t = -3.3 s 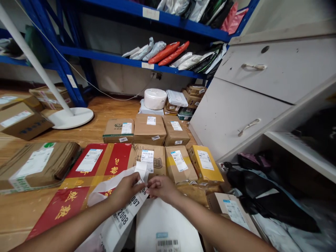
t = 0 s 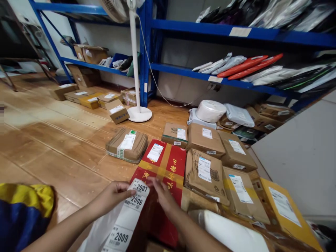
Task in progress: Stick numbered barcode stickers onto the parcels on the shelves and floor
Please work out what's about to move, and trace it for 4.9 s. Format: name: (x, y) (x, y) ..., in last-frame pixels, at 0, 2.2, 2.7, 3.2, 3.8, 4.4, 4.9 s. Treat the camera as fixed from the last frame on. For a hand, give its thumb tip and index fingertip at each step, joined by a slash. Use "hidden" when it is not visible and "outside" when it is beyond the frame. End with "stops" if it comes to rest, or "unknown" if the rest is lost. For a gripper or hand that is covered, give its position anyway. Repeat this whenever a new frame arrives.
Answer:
strip of numbered barcode stickers: (126, 220) (95, 227) (101, 230) (114, 215) (112, 206) (111, 205) (112, 198)
barcode sticker 2008: (135, 202) hidden hidden (129, 188) (125, 183) (128, 178) (126, 176)
left hand: (137, 191)/(135, 199) (118, 231)/(133, 211) (114, 234)/(121, 226) (125, 181)/(126, 190) (125, 172)/(125, 170) (125, 175)/(122, 179) (127, 170)/(126, 174)
right hand: (149, 178)/(144, 180) (131, 232)/(129, 230) (130, 218)/(127, 214) (129, 185)/(132, 185) (130, 173)/(137, 168) (129, 180)/(128, 177) (127, 173)/(131, 175)

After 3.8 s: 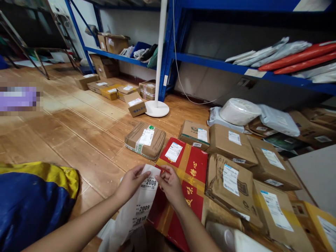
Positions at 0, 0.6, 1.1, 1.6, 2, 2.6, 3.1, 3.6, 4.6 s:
strip of numbered barcode stickers: (138, 206) (136, 205) (136, 197) (140, 184) (142, 180) (148, 180) (140, 173) (121, 164) (204, 217)
worn brown parcel with green-white tape: (145, 140) (145, 140) (145, 140) (145, 140) (145, 140) (145, 140) (145, 134) (145, 132) (166, 134)
barcode sticker 2008: (150, 183) (152, 178) (148, 175) (152, 170) (153, 166) (169, 162) (162, 149) (151, 148) hidden
left hand: (151, 172)/(148, 169) (149, 175)/(146, 178) (151, 169)/(149, 173) (154, 166)/(149, 171) (155, 161)/(148, 167) (160, 154)/(155, 163) (150, 149)/(151, 138) (143, 147)/(144, 139) (195, 184)/(189, 192)
right hand: (155, 175)/(161, 168) (152, 180)/(152, 177) (151, 173)/(153, 173) (153, 167)/(154, 167) (153, 167)/(155, 166) (174, 159)/(172, 164) (164, 150)/(163, 149) (152, 147)/(153, 144) (224, 214)/(211, 196)

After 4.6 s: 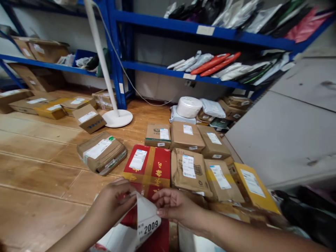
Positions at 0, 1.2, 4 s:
strip of numbered barcode stickers: (144, 224) outside outside
left hand: (137, 193)/(135, 203) outside outside
right hand: (156, 213)/(154, 198) outside outside

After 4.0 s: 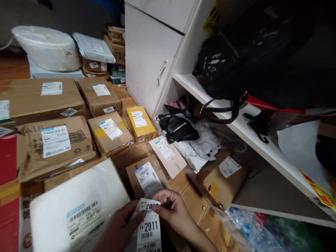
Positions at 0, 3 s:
strip of numbered barcode stickers: (147, 228) outside
left hand: (147, 210)/(149, 211) outside
right hand: (151, 208)/(151, 205) outside

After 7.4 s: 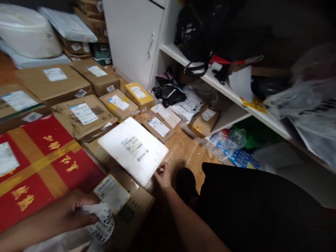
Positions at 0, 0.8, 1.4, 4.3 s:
strip of numbered barcode stickers: hidden (104, 223) (93, 226) hidden
barcode sticker 2001: hidden (101, 232) (92, 229) hidden
right hand: (156, 168)/(160, 166) (92, 222)/(107, 208) (96, 205)/(106, 201) unknown

